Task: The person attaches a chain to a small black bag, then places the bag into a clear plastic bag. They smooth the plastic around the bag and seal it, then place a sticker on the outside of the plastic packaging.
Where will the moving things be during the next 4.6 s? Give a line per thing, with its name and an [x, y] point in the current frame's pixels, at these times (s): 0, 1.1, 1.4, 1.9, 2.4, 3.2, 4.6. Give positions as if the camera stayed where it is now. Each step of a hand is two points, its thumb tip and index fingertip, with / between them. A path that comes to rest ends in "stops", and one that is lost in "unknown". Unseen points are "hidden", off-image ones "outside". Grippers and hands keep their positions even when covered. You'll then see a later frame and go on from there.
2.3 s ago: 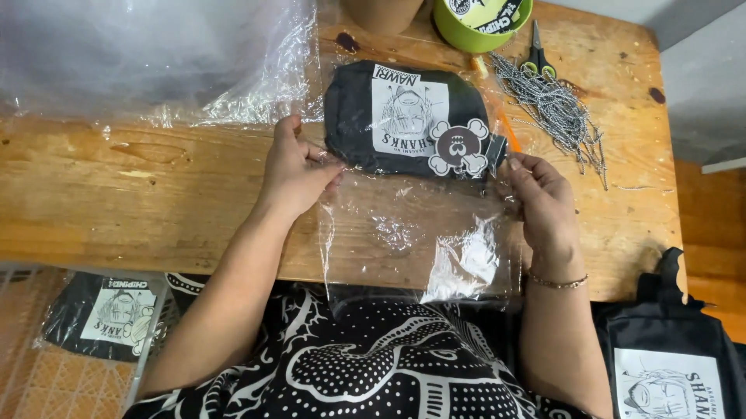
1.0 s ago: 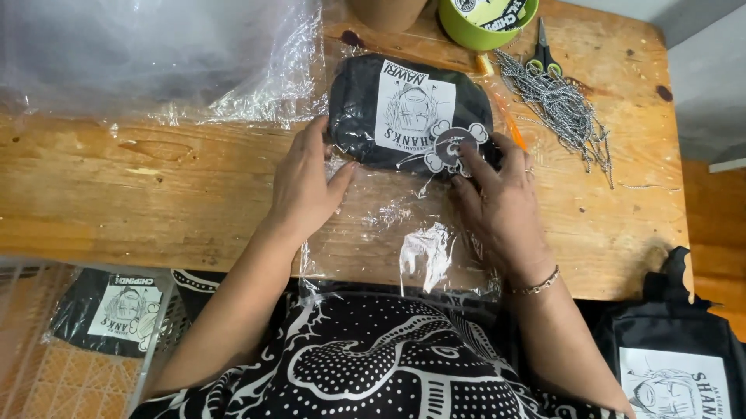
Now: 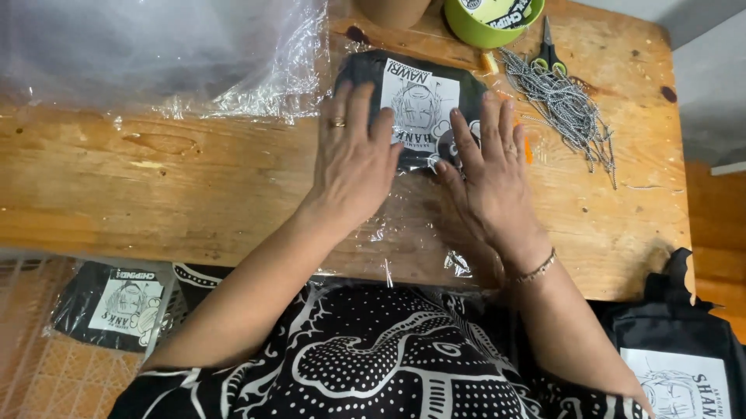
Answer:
orange craft knife: [507, 105] [507, 105] [507, 105] [507, 105] [513, 104] [514, 107] [524, 98]
left hand: [395, 144]/[386, 113] [416, 141]/[406, 98] [429, 163]/[407, 100] [419, 191]/[407, 89] [418, 193]/[406, 90] [416, 197]/[405, 99] [406, 210]/[400, 122]
right hand: [433, 164]/[453, 112] [427, 133]/[463, 89] [427, 138]/[465, 94] [427, 154]/[470, 91] [431, 183]/[487, 99] [438, 196]/[474, 140] [419, 166]/[454, 120]

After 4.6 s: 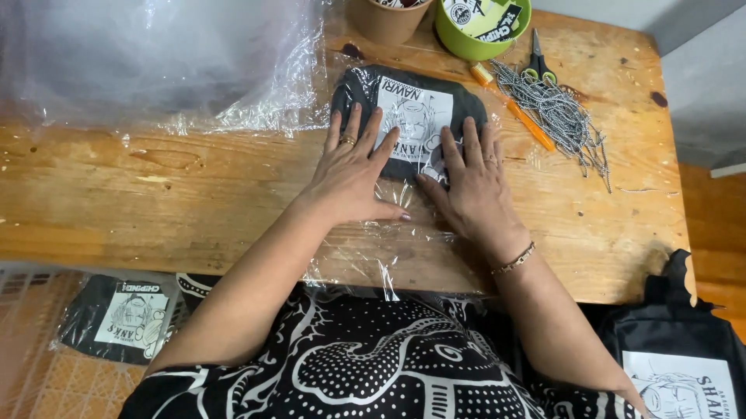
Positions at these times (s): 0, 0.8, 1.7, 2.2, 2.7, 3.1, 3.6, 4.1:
left hand: [403, 218]/[395, 133] [387, 213]/[388, 202] [343, 170]/[305, 147] [336, 169]/[322, 155] [336, 159]/[331, 159] [340, 168]/[335, 158] [334, 168]/[336, 119] [343, 134]/[350, 100]
right hand: [413, 175]/[446, 130] [408, 218]/[432, 163] [489, 184]/[509, 168] [480, 193]/[497, 180] [491, 193]/[497, 173] [488, 209]/[499, 160] [496, 192]/[519, 133] [506, 151]/[513, 131]

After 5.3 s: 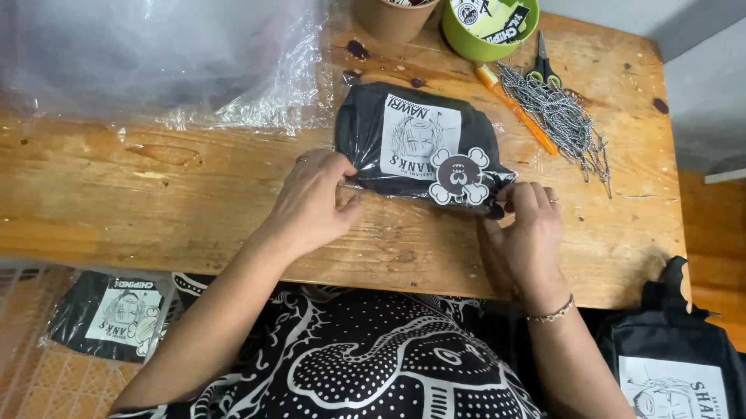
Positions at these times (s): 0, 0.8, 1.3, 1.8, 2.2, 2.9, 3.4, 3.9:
black printed pouch in clear plastic bag: [417, 144] [417, 139] [425, 140] [418, 136] [423, 143] [424, 145] [446, 176] [448, 153]
left hand: [361, 205]/[354, 180] [370, 136]/[338, 136] [379, 123]/[345, 125] [380, 131]/[370, 116] [359, 137]/[351, 121] [360, 114]/[349, 122] [362, 143]/[362, 147] [374, 138]/[366, 141]
right hand: [492, 213]/[503, 203] [490, 149]/[502, 158] [487, 159]/[503, 159] [491, 144]/[501, 153] [519, 119]/[509, 140] [498, 126]/[506, 122] [528, 109]/[505, 116] [589, 83]/[566, 102]

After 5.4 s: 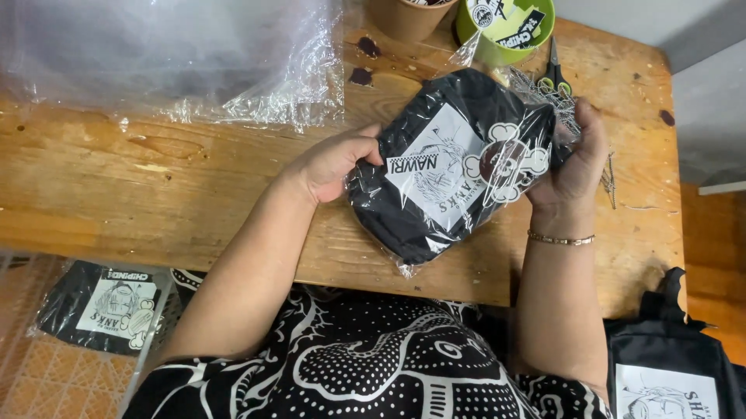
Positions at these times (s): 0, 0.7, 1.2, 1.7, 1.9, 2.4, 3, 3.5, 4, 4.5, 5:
black printed pouch in clear plastic bag: [446, 163] [452, 149] [467, 156] [469, 159] [462, 149] [454, 133] [496, 135] [461, 127] [466, 125] [462, 119] [461, 100]
left hand: [380, 159]/[401, 140] [394, 157]/[414, 120] [388, 152]/[400, 133] [394, 178]/[418, 146] [398, 165]/[418, 125] [400, 141]/[403, 107] [392, 160]/[369, 46] [408, 154]/[392, 104] [399, 141]/[380, 76] [389, 158]/[357, 97] [390, 123]/[373, 123]
right hand: [578, 104]/[552, 97] [538, 109]/[514, 107] [488, 145]/[510, 113] [493, 161]/[483, 114] [485, 152]/[474, 85] [497, 155]/[494, 99] [556, 140]/[532, 107] [510, 125]/[517, 99] [524, 165]/[537, 125] [501, 151]/[515, 133] [521, 144]/[533, 130]

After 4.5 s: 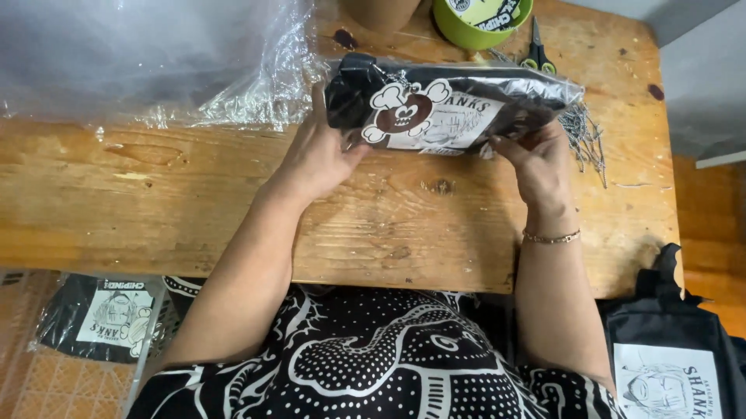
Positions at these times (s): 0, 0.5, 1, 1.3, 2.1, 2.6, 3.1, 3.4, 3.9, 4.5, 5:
black printed pouch in clear plastic bag: [443, 107] [440, 88] [421, 121] [420, 118] [419, 118] [421, 118] [419, 118] [421, 118] [423, 118] [415, 118] [413, 120]
left hand: [371, 151]/[334, 91] [370, 116]/[352, 117] [368, 125]/[349, 128] [376, 146]/[342, 102] [374, 136]/[336, 97] [369, 138]/[339, 95] [370, 137]/[338, 97] [369, 136]/[337, 96] [417, 91]/[408, 36] [407, 103]/[396, 58] [406, 105]/[395, 61]
right hand: [486, 137]/[498, 118] [505, 129]/[517, 114] [490, 137]/[504, 127] [436, 174]/[446, 135] [416, 169]/[419, 144] [462, 180]/[463, 150] [454, 174]/[454, 151] [460, 169]/[452, 153] [448, 88]/[458, 51] [406, 106]/[422, 64] [404, 105]/[419, 69]

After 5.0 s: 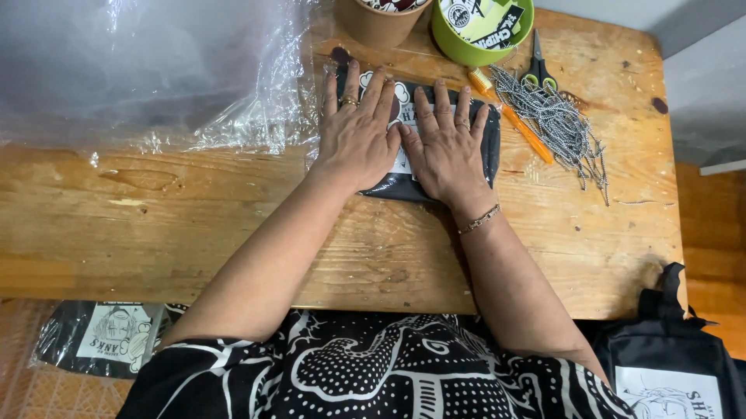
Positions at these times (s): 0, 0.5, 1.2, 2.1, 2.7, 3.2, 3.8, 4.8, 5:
left hand: [404, 125]/[393, 80] [403, 126]/[391, 81] [405, 126]/[393, 80] [399, 120]/[383, 70] [421, 143]/[388, 101] [331, 99]/[325, 83] [357, 105]/[351, 80] [378, 90]/[363, 62] [379, 94]/[363, 62]
right hand: [402, 126]/[418, 88] [402, 128]/[417, 89] [443, 126]/[476, 91] [500, 130]/[519, 116] [490, 141]/[497, 143] [496, 135]/[497, 142] [495, 135]/[501, 137] [450, 131]/[472, 98] [451, 133]/[475, 99]

